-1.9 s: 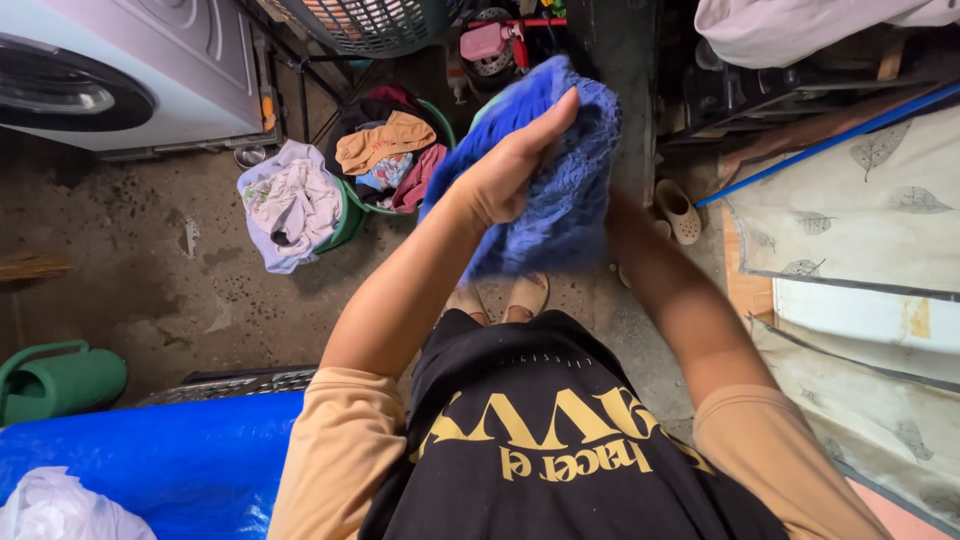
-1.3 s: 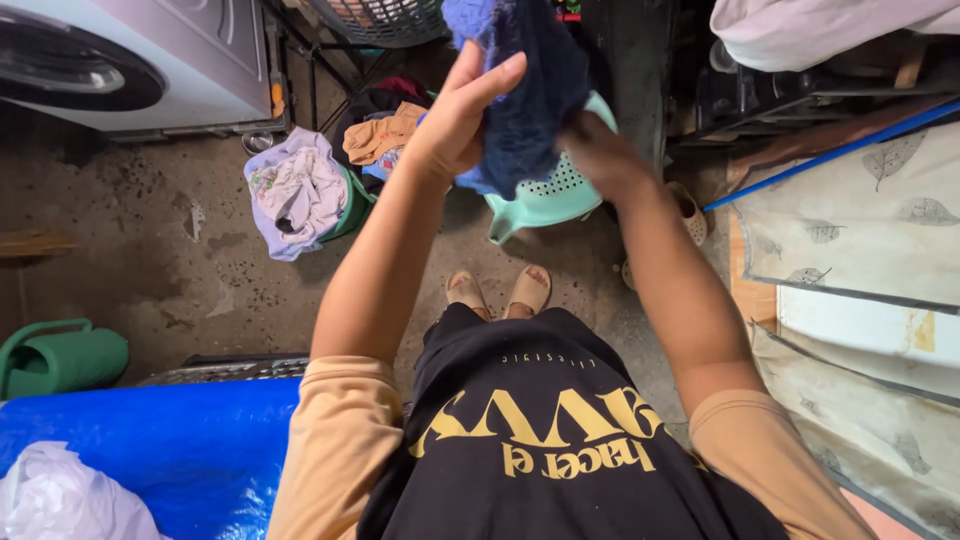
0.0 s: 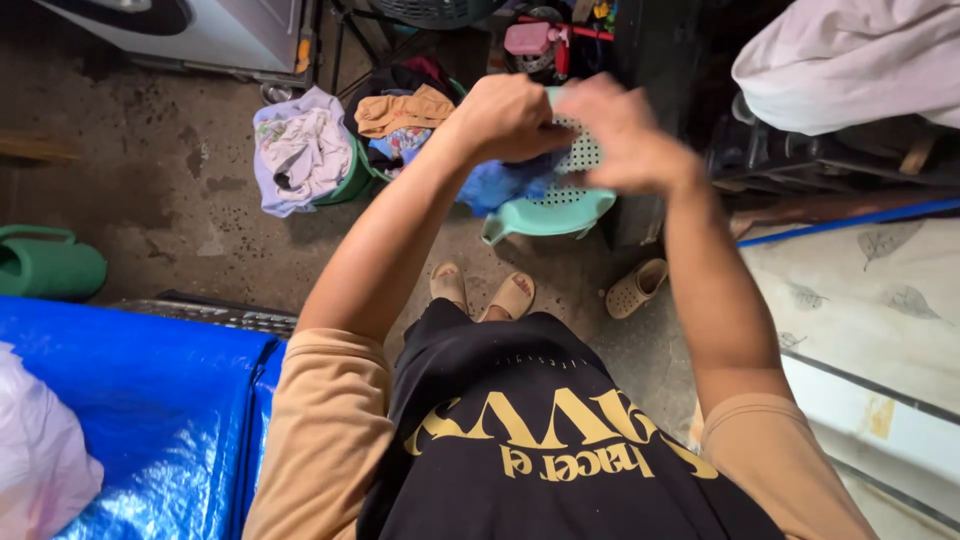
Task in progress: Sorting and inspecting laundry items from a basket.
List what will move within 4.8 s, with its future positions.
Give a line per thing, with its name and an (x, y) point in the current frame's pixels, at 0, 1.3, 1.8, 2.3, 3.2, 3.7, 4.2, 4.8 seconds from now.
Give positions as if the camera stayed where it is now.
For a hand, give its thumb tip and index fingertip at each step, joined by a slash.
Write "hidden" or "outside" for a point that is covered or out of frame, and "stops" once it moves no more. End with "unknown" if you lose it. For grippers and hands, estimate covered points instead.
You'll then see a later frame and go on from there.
blue towel: (507, 177) (419, 37) stops
red and black shorts: hidden hidden hidden hidden hidden outside outside (596, 36)
left hand: (562, 135)/(532, 125) (364, 79)/(346, 50) outside outside outside outside outside (586, 13)/outside
right hand: (578, 157)/(566, 107) (474, 91)/(473, 56) outside outside outside outside unknown

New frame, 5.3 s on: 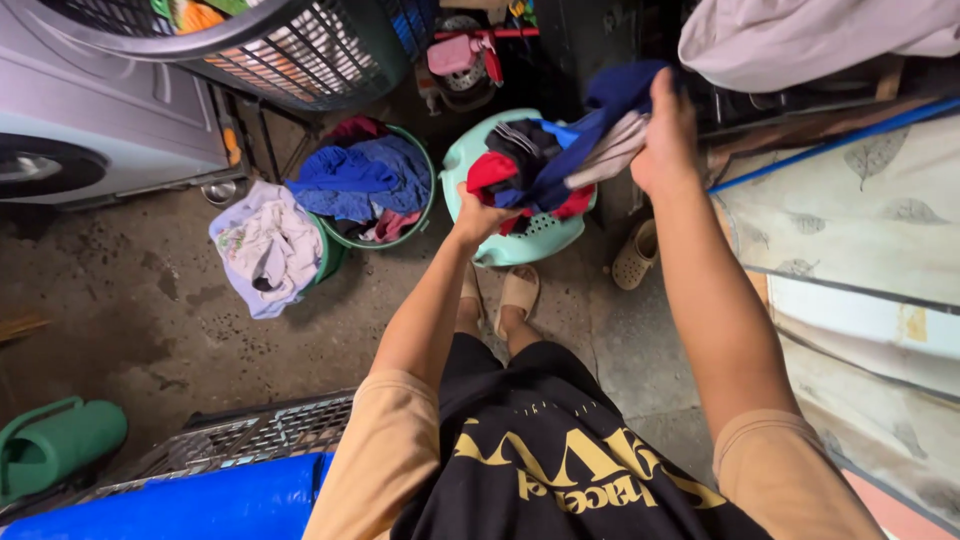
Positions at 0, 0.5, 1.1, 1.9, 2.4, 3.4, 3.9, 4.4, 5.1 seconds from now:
red and black shorts: (507, 168) (537, 179) (532, 152) (464, 100) (477, 114) (483, 262) (460, 284) (477, 256) (469, 237)
navy blue garment: (600, 120) (617, 137) (576, 239) (607, 183) (518, 215) stops
small beige cloth: (612, 150) hidden hidden hidden (535, 226) stops
left hand: (520, 205)/(481, 183) (533, 227)/(507, 180) (517, 159)/(526, 165) (376, 47)/(412, 30) (440, 103)/(453, 112) (436, 291)/(398, 194) (449, 263)/(479, 259) (472, 249)/(471, 229) (497, 298)/(477, 244)
right hand: (661, 74)/(646, 71) (676, 73)/(637, 86) (556, 190)/(592, 102) (615, 174)/(632, 154) (590, 134)/(597, 107) (521, 194)/(483, 190) (553, 193)/(556, 178) (483, 214)/(476, 192) (499, 222)/(495, 211)

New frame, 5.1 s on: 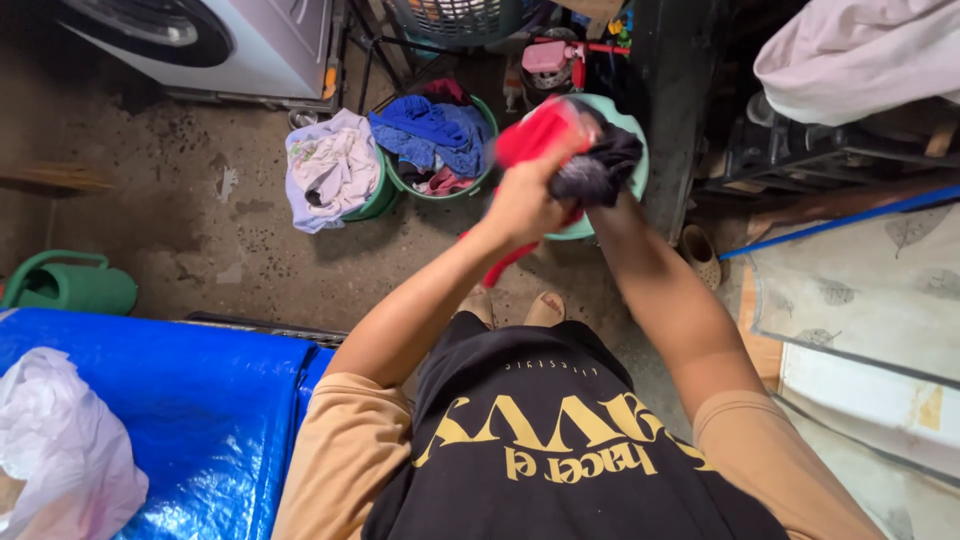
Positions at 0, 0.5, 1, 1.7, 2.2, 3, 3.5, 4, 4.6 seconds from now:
red and black shorts: (562, 154) (556, 172) (521, 161) (488, 90) (479, 118) (456, 133) (435, 122) stops
navy blue garment: (609, 154) (609, 154) (609, 154) (609, 154) (609, 154) (609, 154) (609, 154) (599, 156) (627, 56)
small beige cloth: (607, 190) (607, 190) (607, 190) (607, 190) (607, 190) (607, 190) (607, 190) (602, 169) (594, 141)
left hand: (581, 197)/(588, 131) (587, 221)/(623, 192) (405, 93)/(410, 110) (496, 35)/(499, 57) (386, 163)/(374, 134) (397, 94)/(389, 64) (523, 110)/(515, 96) (554, 158)/(547, 150) (590, 141)/(578, 121)
right hand: (589, 156)/(589, 145) (601, 153)/(596, 145) (698, 101)/(687, 98) (504, 171)/(533, 85) (579, 12)/outside (430, 31)/(429, 37) (594, 96)/(591, 82) (586, 197)/(595, 179) (673, 51)/(639, 50)

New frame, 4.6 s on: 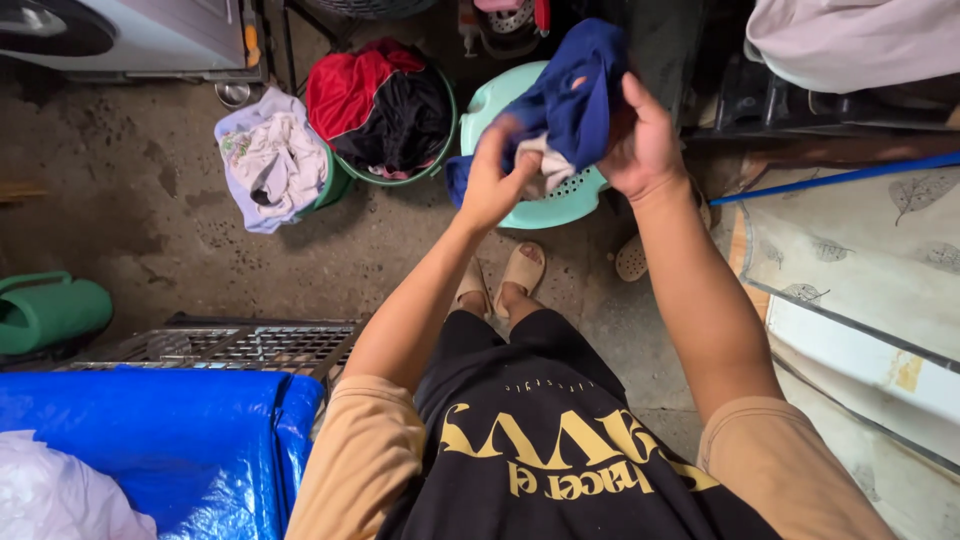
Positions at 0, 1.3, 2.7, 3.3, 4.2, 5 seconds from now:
navy blue garment: (567, 102) (554, 183) (572, 130) (596, 118) (419, 142) (383, 97)
left hand: (540, 167)/(527, 142) (505, 158)/(510, 131) (568, 136)/(579, 72) (507, 220)/(510, 174) (306, 135)/(276, 97) (328, 78)/(317, 51)
right hand: (624, 78)/(586, 72) (620, 194)/(586, 178) (635, 173)/(653, 123) (742, 31)/(746, 20) (499, 93)/(491, 85) (452, 77)/(453, 66)

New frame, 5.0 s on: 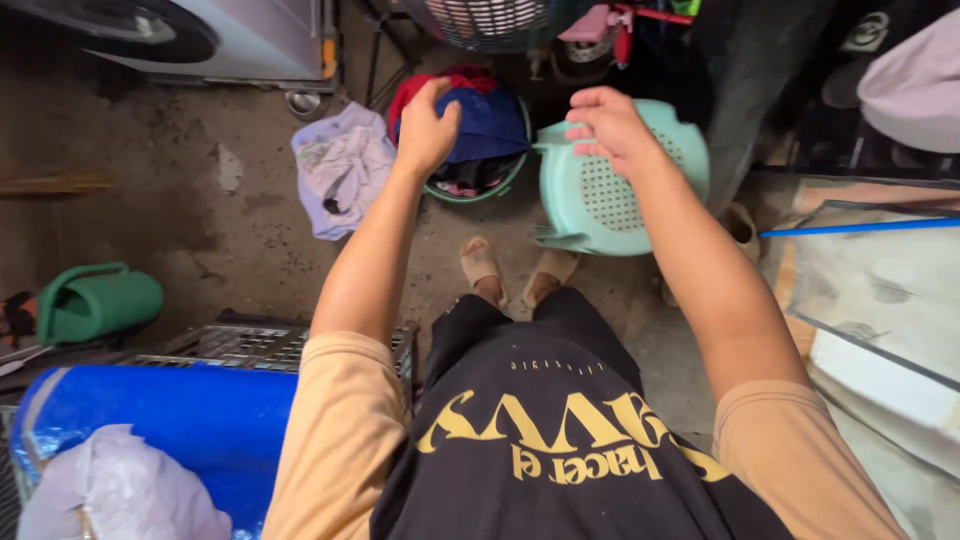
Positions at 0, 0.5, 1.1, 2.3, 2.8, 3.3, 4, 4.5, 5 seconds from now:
white garment: hidden hidden outside hidden outside outside (477, 222) (407, 214) (450, 215)
left hand: (455, 107)/(445, 82) outside outside outside outside (590, 13)/outside (453, 167)/(472, 166) (346, 190)/(357, 198) (398, 141)/(440, 148)
right hand: (576, 112)/(573, 101) outside outside unknown

